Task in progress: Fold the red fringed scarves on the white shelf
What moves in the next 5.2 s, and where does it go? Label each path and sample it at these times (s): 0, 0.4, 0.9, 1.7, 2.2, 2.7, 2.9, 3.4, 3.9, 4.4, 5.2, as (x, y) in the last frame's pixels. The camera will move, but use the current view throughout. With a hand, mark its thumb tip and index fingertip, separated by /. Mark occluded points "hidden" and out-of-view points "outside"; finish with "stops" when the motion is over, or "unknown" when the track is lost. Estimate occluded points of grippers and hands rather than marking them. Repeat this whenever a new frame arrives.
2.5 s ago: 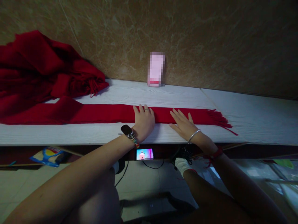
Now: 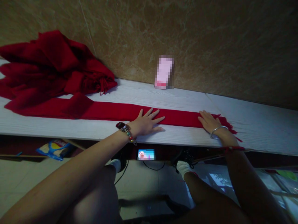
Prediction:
left hand: (163, 129)/(164, 117) (162, 126)/(162, 115) (173, 129)/(173, 118) (179, 125)/(177, 121) (179, 124)/(177, 121) (180, 124)/(177, 122) (180, 124)/(177, 121) (180, 130)/(182, 121) (181, 133)/(184, 125) (180, 133)/(184, 125) (184, 133)/(186, 124)
right hand: (197, 117)/(196, 112) (172, 121)/(169, 113) (194, 127)/(187, 122) (195, 126)/(189, 124) (195, 126)/(190, 124) (194, 126)/(189, 123) (196, 125)/(189, 121) (198, 124)/(191, 125) (201, 127)/(197, 129) (186, 118)/(183, 112) (202, 118)/(198, 112)

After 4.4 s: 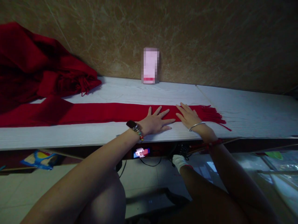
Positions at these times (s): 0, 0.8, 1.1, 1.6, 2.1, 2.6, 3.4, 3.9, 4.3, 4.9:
red fringed scarf folded into a long strip: (115, 113) (115, 112) (115, 112) (114, 113) (118, 113) (121, 113) (128, 114) (133, 113) (143, 113) (154, 113)
left hand: (171, 128)/(175, 120) (174, 128)/(177, 119) (170, 127)/(171, 115) (165, 126)/(163, 113) (149, 121)/(146, 109) (146, 124)/(143, 110) (142, 123)/(145, 111) (139, 121)/(139, 110) (143, 124)/(142, 112) unknown
right hand: (176, 113)/(174, 106) (192, 111)/(188, 105) (193, 117)/(188, 113) (173, 115)/(170, 107) (186, 114)/(184, 108) (174, 112)/(171, 104) (155, 115)/(152, 107) (153, 118)/(149, 109) (173, 117)/(167, 110) (162, 117)/(158, 109)

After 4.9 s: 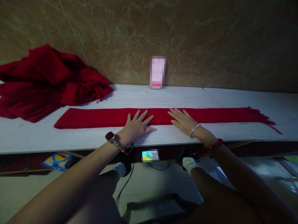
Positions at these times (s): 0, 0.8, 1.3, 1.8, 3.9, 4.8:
right hand: (171, 121)/(166, 113) (157, 118)/(155, 112) (153, 122)/(149, 114) (154, 123)/(149, 121) stops

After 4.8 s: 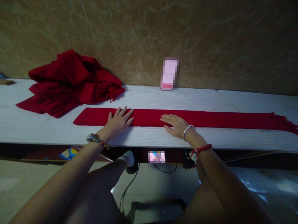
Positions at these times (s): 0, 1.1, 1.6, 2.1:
left hand: (132, 118)/(132, 110) (112, 117)/(111, 109) (137, 123)/(138, 113) (133, 121)/(135, 114)
right hand: (164, 126)/(158, 120) (168, 122)/(164, 116) (150, 125)/(144, 122) (149, 123)/(145, 123)

